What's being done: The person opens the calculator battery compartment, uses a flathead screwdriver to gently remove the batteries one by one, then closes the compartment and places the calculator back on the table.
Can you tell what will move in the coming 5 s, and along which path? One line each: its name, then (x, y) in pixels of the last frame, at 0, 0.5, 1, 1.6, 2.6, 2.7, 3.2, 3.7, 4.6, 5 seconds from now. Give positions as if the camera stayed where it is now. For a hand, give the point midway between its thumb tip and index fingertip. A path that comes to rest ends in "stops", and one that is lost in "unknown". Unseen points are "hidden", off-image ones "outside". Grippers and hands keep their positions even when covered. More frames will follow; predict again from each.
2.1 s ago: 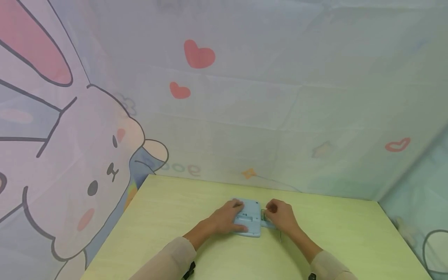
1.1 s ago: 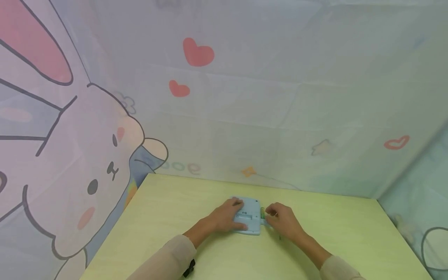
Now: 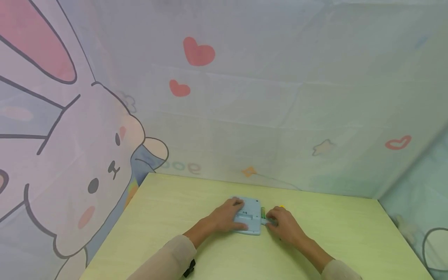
light blue battery cover: (267, 222) (267, 222) (267, 222) (267, 217) (259, 215) (258, 215) (252, 213) (248, 213) (243, 214) (242, 215)

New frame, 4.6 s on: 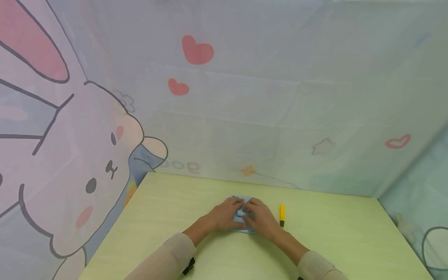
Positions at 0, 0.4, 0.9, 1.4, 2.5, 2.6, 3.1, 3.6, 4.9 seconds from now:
right hand: (241, 210) (240, 210) (239, 210) (240, 208) (240, 210) (240, 210) (242, 208) (248, 203) (257, 208)

